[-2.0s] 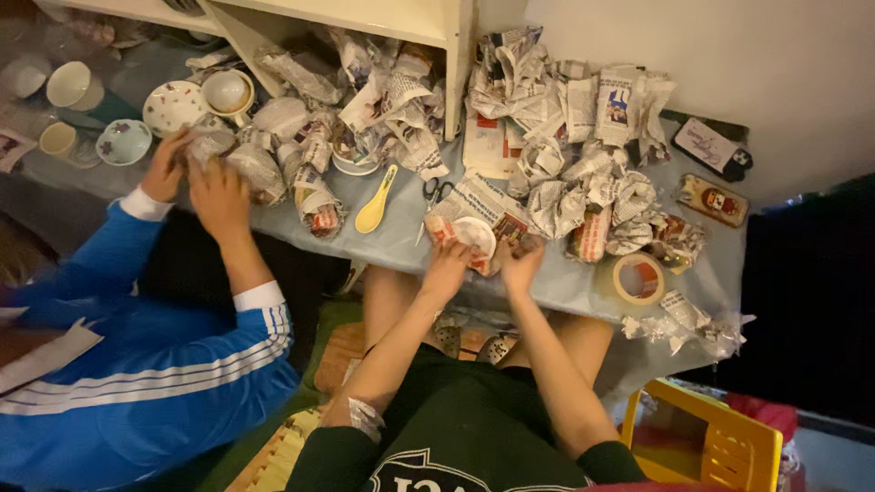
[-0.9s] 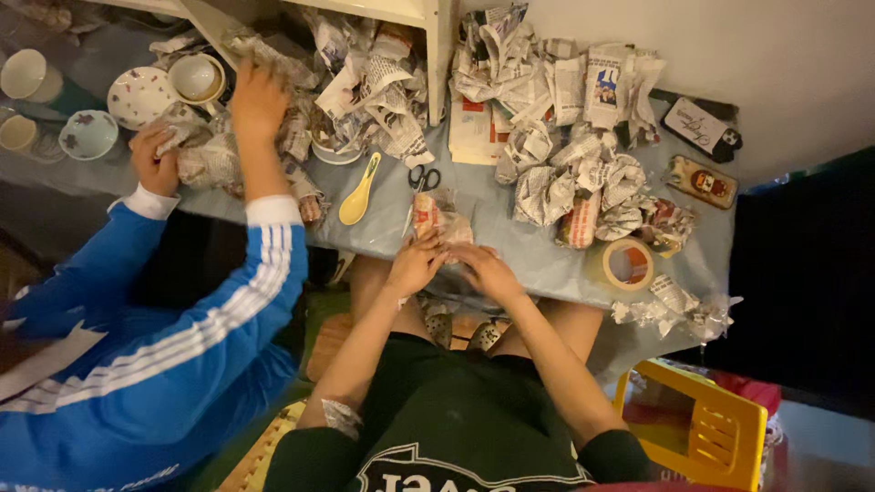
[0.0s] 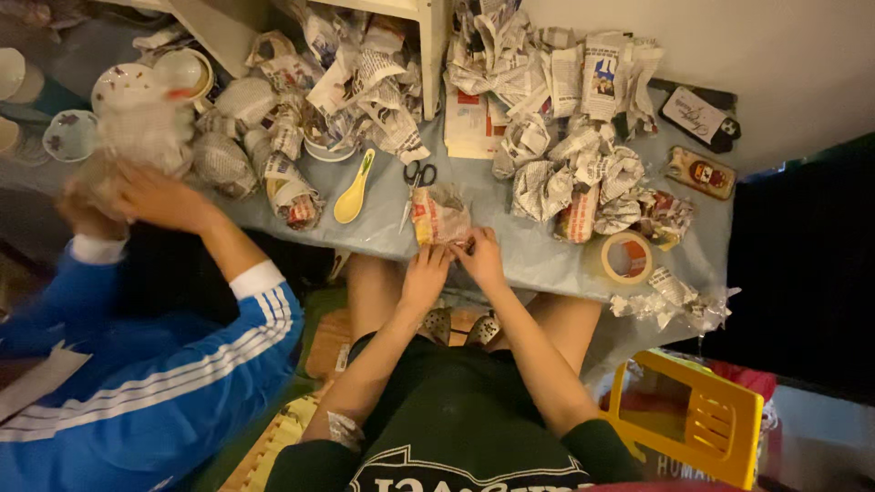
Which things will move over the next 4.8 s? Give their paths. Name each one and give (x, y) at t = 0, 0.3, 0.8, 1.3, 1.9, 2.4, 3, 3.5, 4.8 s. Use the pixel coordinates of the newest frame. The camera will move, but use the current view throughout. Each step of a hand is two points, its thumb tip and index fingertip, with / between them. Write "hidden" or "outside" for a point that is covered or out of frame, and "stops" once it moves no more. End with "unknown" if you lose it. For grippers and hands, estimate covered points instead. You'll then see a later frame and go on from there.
small white bowl wrapped in newspaper: (442, 219) (455, 233) (458, 237) (457, 237) (457, 246) (460, 243) (455, 238) (455, 249) (435, 238)
newspaper sheet with blue photo and red headline: (602, 77) (602, 77) (602, 77) (602, 77) (602, 77) (602, 77) (602, 77) (599, 67) (461, 253)
left hand: (442, 265)/(445, 247) (434, 270)/(445, 260) (435, 269)/(443, 248) (456, 272)/(449, 263) (453, 271)/(458, 237) (459, 263)/(464, 231) (457, 258)/(450, 232) (454, 271)/(446, 244) (443, 250)/(434, 229)
right hand: (449, 243)/(464, 233) (484, 236)/(501, 215) (451, 256)/(450, 247) (468, 220)/(495, 197) (464, 277)/(461, 248) (471, 256)/(467, 248) (500, 195)/(498, 185) (557, 101)/(586, 66) (466, 260)/(474, 231)

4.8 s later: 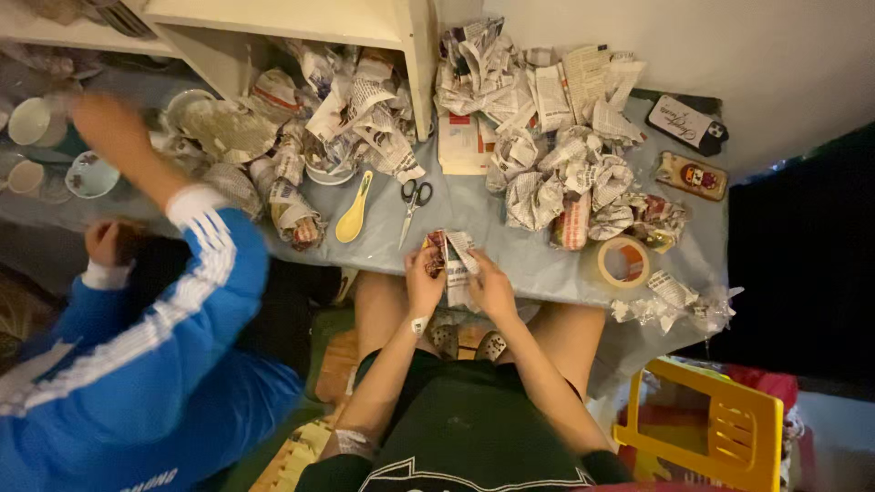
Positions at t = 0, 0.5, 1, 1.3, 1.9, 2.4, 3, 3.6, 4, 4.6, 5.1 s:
small white bowl wrapped in newspaper: (436, 254) (377, 228) (452, 245) (423, 235) (468, 268) (459, 266) (457, 262) (462, 257) stops
newspaper sheet with blue photo and red headline: (461, 267) (469, 257) (470, 279) (461, 260) (493, 263) (464, 258) (462, 249) (468, 243) stops
left hand: (445, 266)/(435, 245) (384, 239)/(366, 232) (442, 259)/(440, 245) (426, 253)/(413, 234) (462, 272)/(464, 256) (447, 274)/(434, 239) (426, 262)/(423, 261) (461, 294)/(458, 265) (461, 298)/(465, 273) (462, 295)/(465, 278) (464, 297)/(472, 281)
right hand: (468, 273)/(474, 245) (481, 249)/(494, 236) (482, 284)/(479, 268) (484, 240)/(479, 238) (529, 254)/(512, 242) (457, 313)/(460, 264) (455, 307)/(462, 248) (462, 284)/(464, 279) (466, 281)/(469, 277) (479, 292)/(477, 284) (474, 278)/(485, 269)

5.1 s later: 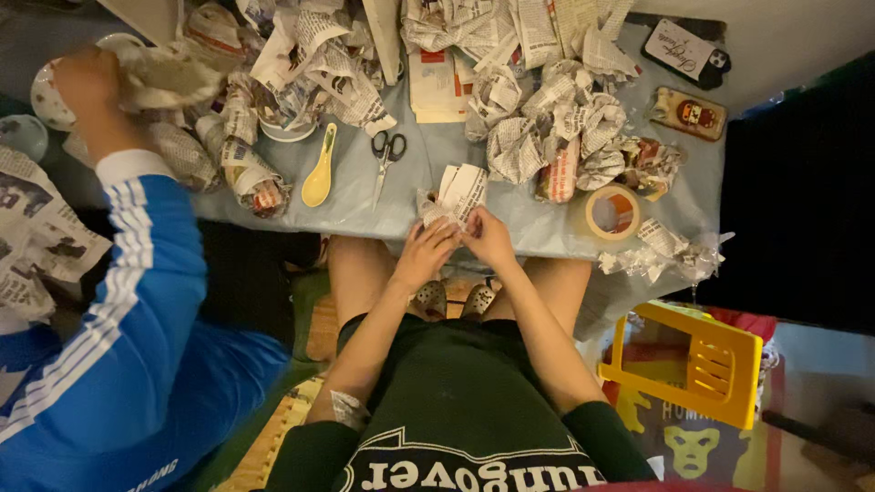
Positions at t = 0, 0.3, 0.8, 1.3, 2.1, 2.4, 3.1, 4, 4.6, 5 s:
newspaper sheet with blue photo and red headline: (458, 197) (465, 203) (467, 199) (468, 203) (453, 204) (451, 203) (456, 206) (459, 211) stops
left hand: (450, 253)/(458, 236) (440, 247)/(450, 231) (442, 250)/(448, 228) (458, 246)/(444, 239) (454, 244)/(465, 213) (455, 247)/(463, 218) (439, 245)/(453, 227) (459, 229)/(454, 219) (463, 225)/(457, 206) (443, 228)/(457, 208)
right hand: (460, 234)/(471, 223) (475, 249)/(476, 233) (462, 241)/(463, 237) (490, 208)/(503, 197) (474, 241)/(470, 223) (473, 240)/(469, 223) (474, 232)/(471, 217) (472, 197)/(476, 184) (478, 229)/(464, 213) (475, 226)/(465, 219)

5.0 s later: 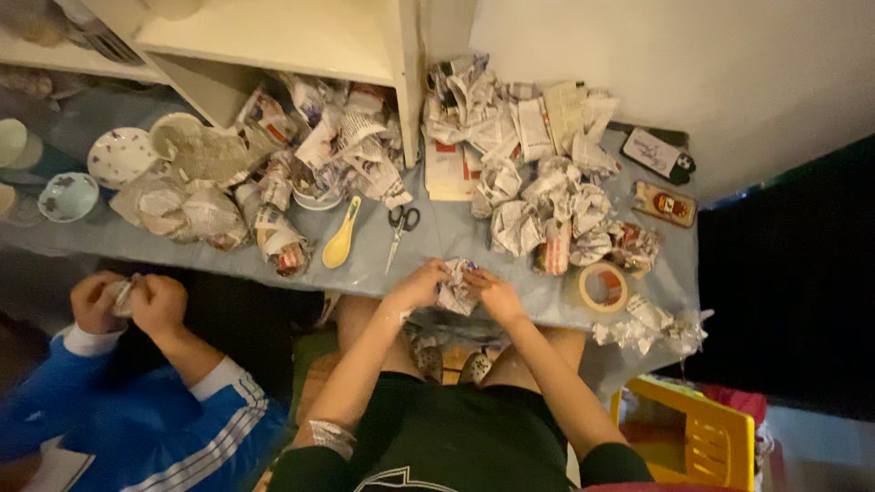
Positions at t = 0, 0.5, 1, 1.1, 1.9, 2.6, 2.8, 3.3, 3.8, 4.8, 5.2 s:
small white bowl wrapped in newspaper: (457, 284) (462, 281) (423, 263) (421, 263) (430, 267) (457, 280) stops
newspaper sheet with blue photo and red headline: (457, 284) (462, 281) (423, 263) (421, 263) (430, 267) (457, 280) stops
strip of clear tape: hidden hidden outside outside (430, 163) (420, 243) (420, 247) (359, 151) (377, 81) hidden hidden
left hand: (443, 295)/(458, 276) (458, 290)/(462, 271) (423, 272)/(411, 261) (421, 269)/(409, 259) (432, 280)/(422, 268) (417, 248)/(416, 239) (414, 241)/(415, 238) (373, 152)/(361, 146) (393, 78)/(372, 67) (454, 316)/(458, 299) (450, 312)/(456, 302)
right hand: (474, 294)/(464, 287) (431, 192)/(423, 180) outside outside (463, 167)/(459, 171) (452, 259)/(440, 254) (450, 260)/(439, 255) (451, 257)/(440, 259) (450, 267)/(443, 267) (485, 250)/(475, 255) (466, 261)/(455, 267)

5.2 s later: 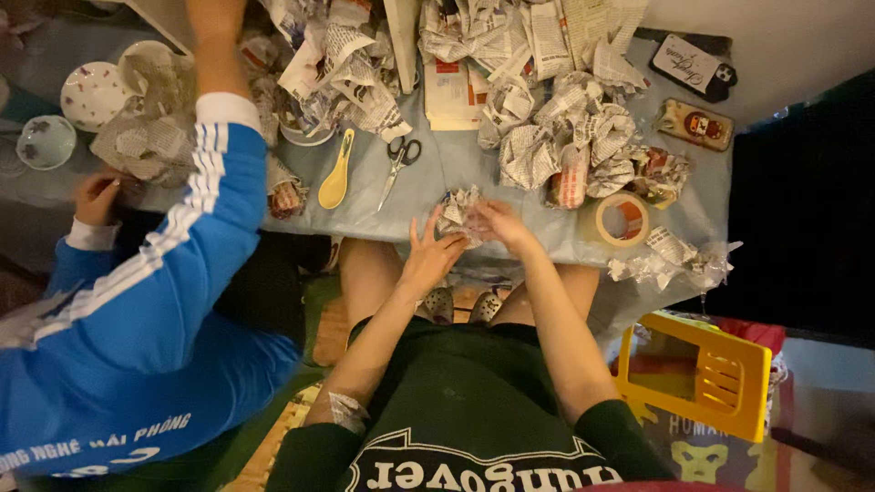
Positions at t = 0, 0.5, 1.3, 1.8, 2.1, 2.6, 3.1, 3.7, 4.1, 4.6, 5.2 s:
small white bowl wrapped in newspaper: (462, 216) (462, 215) (458, 216) (460, 216) (461, 218) (466, 223) (487, 234) (636, 146) (620, 121) (632, 116) (632, 116)
newspaper sheet with blue photo and red headline: (462, 216) (462, 215) (458, 216) (460, 216) (461, 218) (466, 223) (487, 234) (636, 146) (620, 121) (632, 116) (632, 116)
left hand: (459, 252)/(465, 242) (455, 251)/(465, 242) (448, 260)/(457, 231) (450, 259)/(453, 231) (444, 250)/(449, 237) (441, 234)/(424, 198) (472, 233)/(465, 226) (440, 209)/(446, 206) (444, 210)/(449, 209) (450, 211)/(453, 211) (451, 91)/(443, 67)
right hand: (475, 199)/(463, 206) (459, 205)/(459, 212) (453, 212)/(466, 214) (454, 219)/(471, 222) (456, 219)/(504, 183) (467, 227)/(475, 207) (478, 232)/(480, 221) (633, 154)/(639, 145) (596, 120)/(606, 123) (509, 229)/(516, 212) (489, 228)/(494, 222)

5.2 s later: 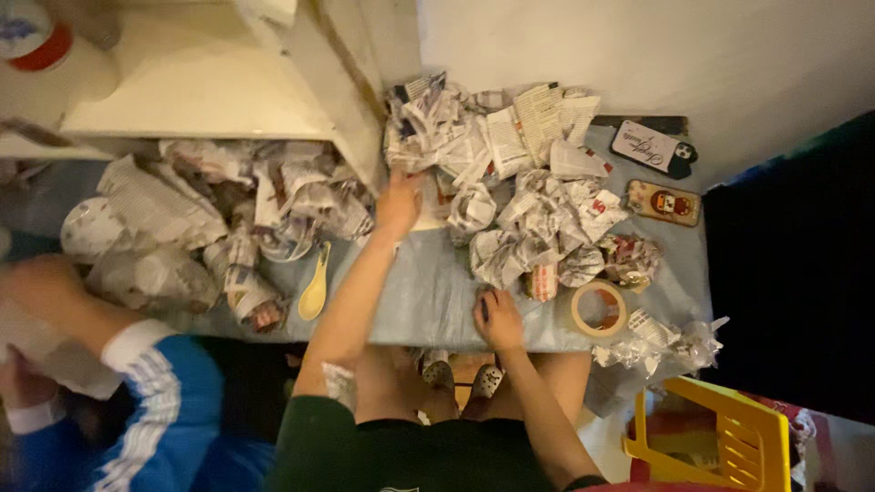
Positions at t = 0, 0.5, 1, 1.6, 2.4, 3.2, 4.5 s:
large crumpled newspaper sheet: (420, 116) (423, 106) (413, 202) (412, 287) (487, 282) (521, 280) (493, 292)
small newspaper piece: hidden hidden hidden (457, 298) (428, 278) (406, 276) (404, 281)
left hand: (426, 184)/(417, 163) (411, 141)/(409, 117) (368, 236)/(365, 223) (374, 297)/(386, 287) (426, 318)/(413, 287) (403, 311)/(397, 309) (472, 329)/(455, 290)
right hand: (478, 304)/(483, 298) (476, 308)/(480, 300) (462, 281)/(465, 273) (478, 285)/(475, 279) (483, 298)/(486, 281) (526, 305)/(528, 288) (504, 320)/(512, 288)

